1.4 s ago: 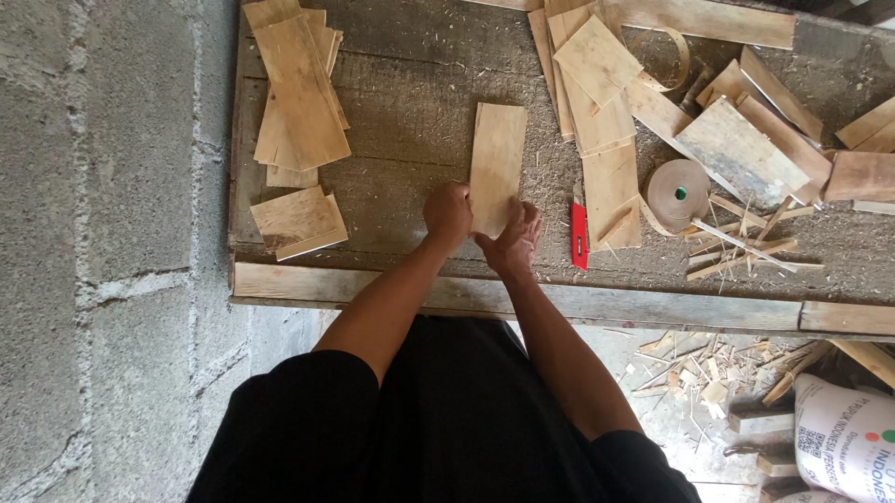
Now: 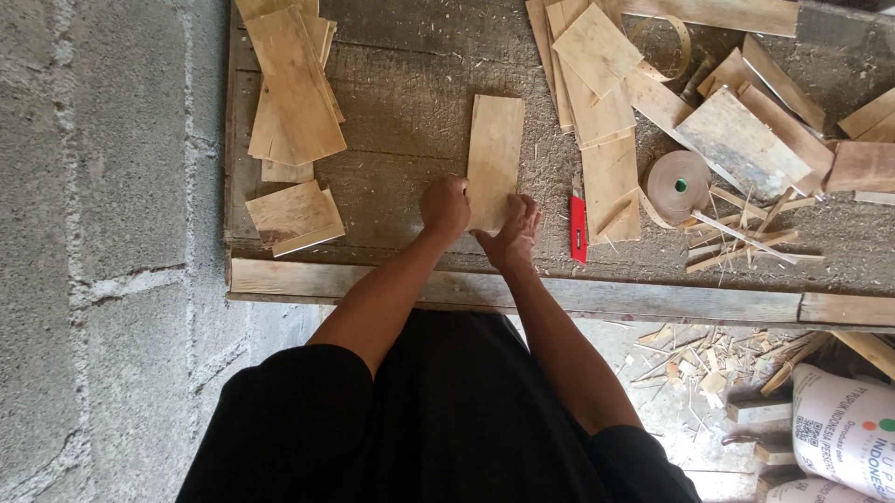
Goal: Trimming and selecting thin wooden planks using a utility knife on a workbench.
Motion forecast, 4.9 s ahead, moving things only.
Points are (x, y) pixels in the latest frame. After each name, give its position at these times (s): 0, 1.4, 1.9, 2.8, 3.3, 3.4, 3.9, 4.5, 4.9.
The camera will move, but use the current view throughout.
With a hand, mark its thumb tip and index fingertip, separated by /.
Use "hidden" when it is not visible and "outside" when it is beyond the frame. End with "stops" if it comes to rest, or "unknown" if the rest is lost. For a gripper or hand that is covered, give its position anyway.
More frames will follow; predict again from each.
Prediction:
red utility knife: (578, 225) (578, 225) (578, 225) (578, 225) (578, 225) (578, 225) (582, 208) (525, 142) (524, 131)
left hand: (464, 196)/(464, 183) (461, 203)/(465, 162) (455, 197)/(462, 159) (469, 175)/(467, 149) (484, 197)/(491, 159) (490, 216)/(494, 158) (498, 211)/(509, 151) (488, 194)/(510, 149) (492, 209)/(513, 143)
right hand: (474, 236)/(515, 194) (474, 235)/(517, 195) (499, 229)/(508, 195) (487, 228)/(509, 197) (490, 228)/(507, 197) (488, 225)/(508, 196) (568, 227)/(589, 211) (528, 157)/(532, 129) (519, 150)/(531, 116)

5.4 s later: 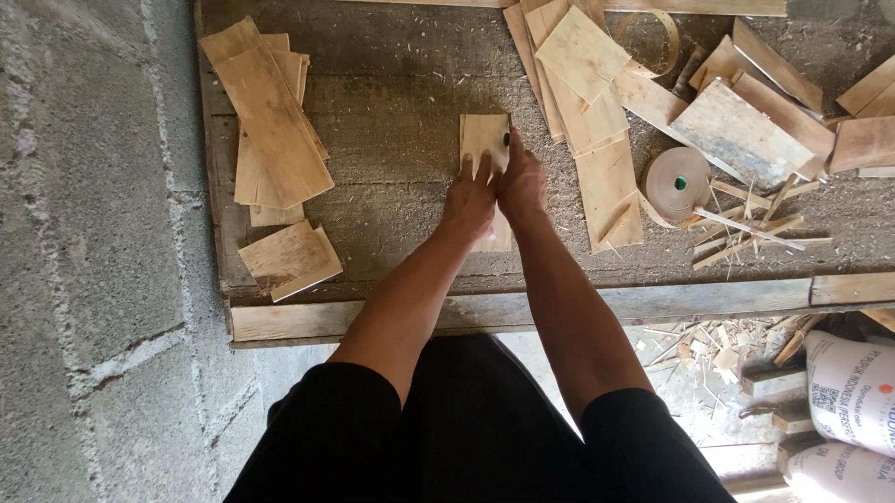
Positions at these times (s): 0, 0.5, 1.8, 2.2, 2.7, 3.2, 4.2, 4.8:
red utility knife: (510, 144) (511, 146) (510, 191) (510, 213) (509, 238) (509, 259) (530, 230) (513, 140)
right hand: (500, 169)/(515, 127) (519, 168)/(513, 135) (515, 205)/(513, 179) (516, 227)/(511, 200) (517, 263)/(514, 232) (517, 282)/(513, 249) (533, 239)/(532, 212) (511, 163)/(516, 129)

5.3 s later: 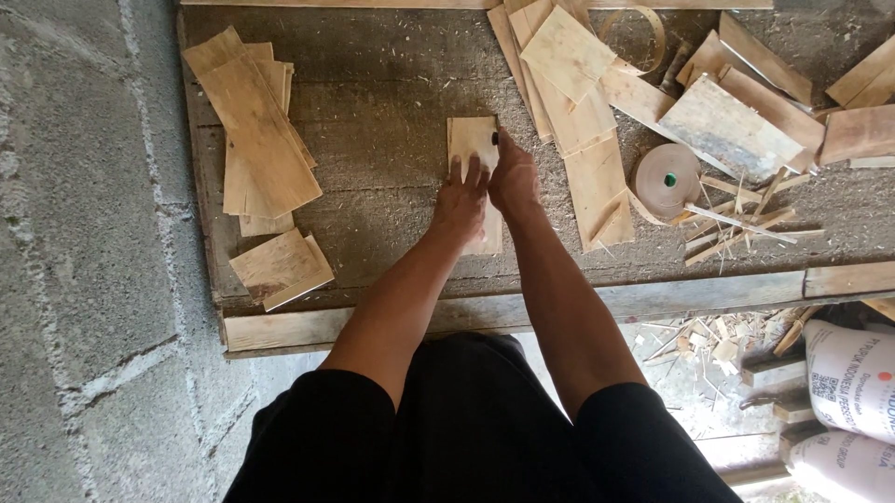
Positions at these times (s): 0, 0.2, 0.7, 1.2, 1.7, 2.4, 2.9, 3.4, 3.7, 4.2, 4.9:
red utility knife: (498, 142) (496, 154) (498, 211) (502, 269) (509, 281) (531, 234) (557, 223) (563, 243) (563, 243) (563, 243) (566, 216)
pale plank with notched corner: (474, 184) (473, 186) (473, 184) (473, 183) (474, 187) (473, 185) (473, 189) (474, 192) (467, 196) (462, 205) (424, 194)
narrow wood strip: hidden hidden hidden hidden (501, 195) (521, 187) (525, 179) stops
left hand: (482, 241)/(486, 163) (481, 241)/(485, 166) (477, 239)/(484, 167) (483, 242)/(485, 163) (479, 240)/(486, 169) (479, 241)/(487, 165) (481, 245)/(487, 172) (453, 209)/(442, 196) (454, 227)/(438, 215) (451, 228)/(439, 226) (456, 232)/(447, 209)
right hand: (500, 164)/(500, 133) (511, 178)/(500, 139) (512, 228)/(500, 197) (513, 295)/(504, 260) (519, 294)/(509, 273) (536, 247)/(533, 219) (548, 247)/(552, 207) (464, 261)/(496, 209) (455, 275)/(492, 216) (454, 287)/(484, 231) (559, 237)/(576, 219)

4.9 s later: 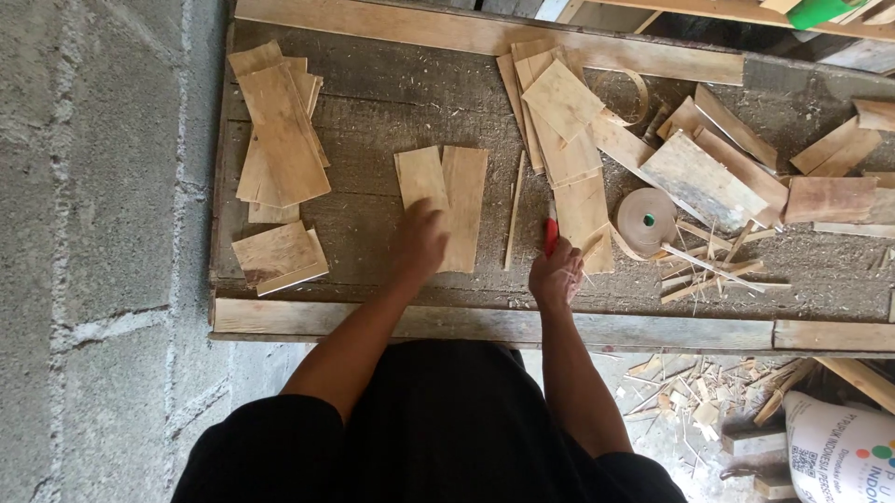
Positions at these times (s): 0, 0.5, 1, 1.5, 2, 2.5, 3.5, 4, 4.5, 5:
red utility knife: (551, 235) (499, 198) (490, 180) (489, 179) (490, 182) (538, 222) (553, 250) stops
pale plank with notched corner: (424, 200) (420, 195) (420, 195) (420, 195) (420, 195) (420, 195) (448, 213) (482, 210) (472, 226) (479, 227)
tan thin wooden plank: (463, 210) (459, 208) (461, 210) (462, 211) (460, 215) (461, 210) (481, 190) (418, 199) (281, 141) (270, 143)
left hand: (449, 234)/(443, 212) (469, 241)/(477, 184) (473, 238)/(476, 182) (471, 238)/(476, 180) (470, 243)/(475, 181) (467, 239)/(476, 180) (419, 253)/(425, 240) (400, 247)/(401, 241) (265, 186)/(237, 181) (421, 281)/(405, 247)
right hand: (544, 255)/(561, 241) (506, 213)/(509, 181) (496, 208)/(494, 165) (493, 196)/(493, 161) (496, 201)/(489, 169) (524, 251)/(540, 199) (470, 241)/(478, 246) (493, 245)/(488, 246) (497, 249)/(500, 246) (561, 204)/(591, 184)

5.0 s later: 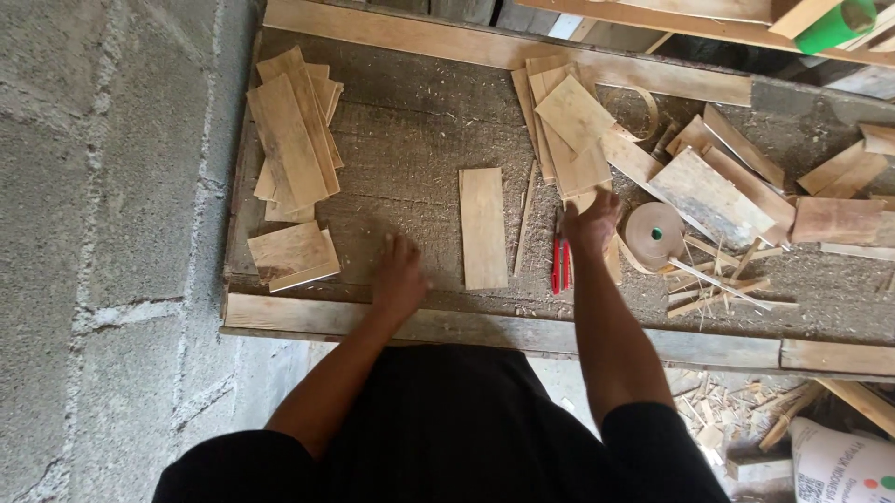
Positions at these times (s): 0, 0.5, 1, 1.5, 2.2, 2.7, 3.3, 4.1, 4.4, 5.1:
pale plank with notched corner: (484, 229) (484, 229) (484, 229) (484, 229) (484, 229) (476, 229) (467, 197) (449, 191) stops
wide thin wooden plank: (578, 158) (583, 153) (600, 167) (663, 154) (459, 186) (436, 194) (437, 192) hidden hidden hidden
left hand: (430, 280)/(415, 245) (433, 289)/(424, 247) (434, 287)/(423, 248) (434, 287)/(424, 246) (442, 241)/(436, 227) (409, 237)/(408, 226) (418, 235)/(415, 227) stops
right hand: (568, 208)/(597, 189) (580, 191)/(617, 178) (635, 184)/(638, 191) (660, 222)/(655, 227) (482, 260)/(496, 253) (464, 269)/(507, 242) (476, 226)/(485, 228) (456, 217)/(463, 218) stops

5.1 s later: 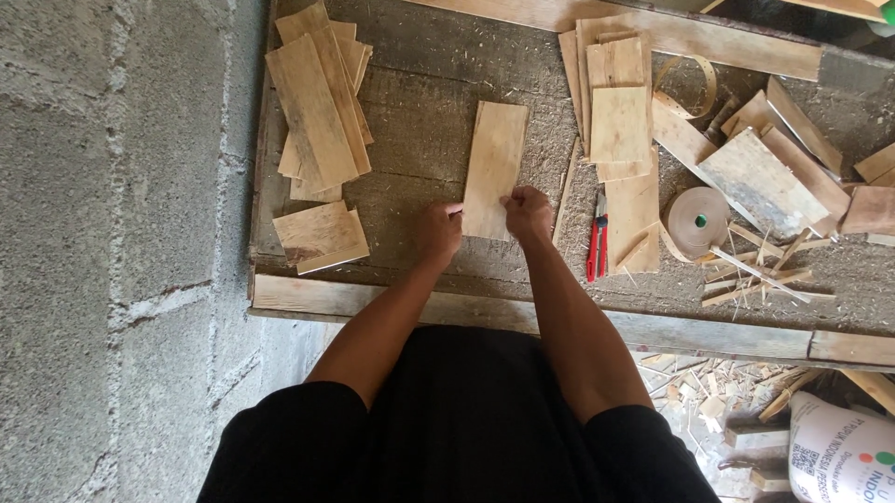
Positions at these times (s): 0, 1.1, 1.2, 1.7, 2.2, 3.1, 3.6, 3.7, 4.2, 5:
left hand: (461, 213)/(460, 205) (460, 212)/(461, 205) (459, 210)/(461, 204) (462, 212)/(461, 199) (455, 208)/(471, 183) (467, 201)/(472, 189) (470, 201)/(473, 184) (469, 202)/(477, 190) (454, 212)/(475, 194) (454, 214)/(473, 196)

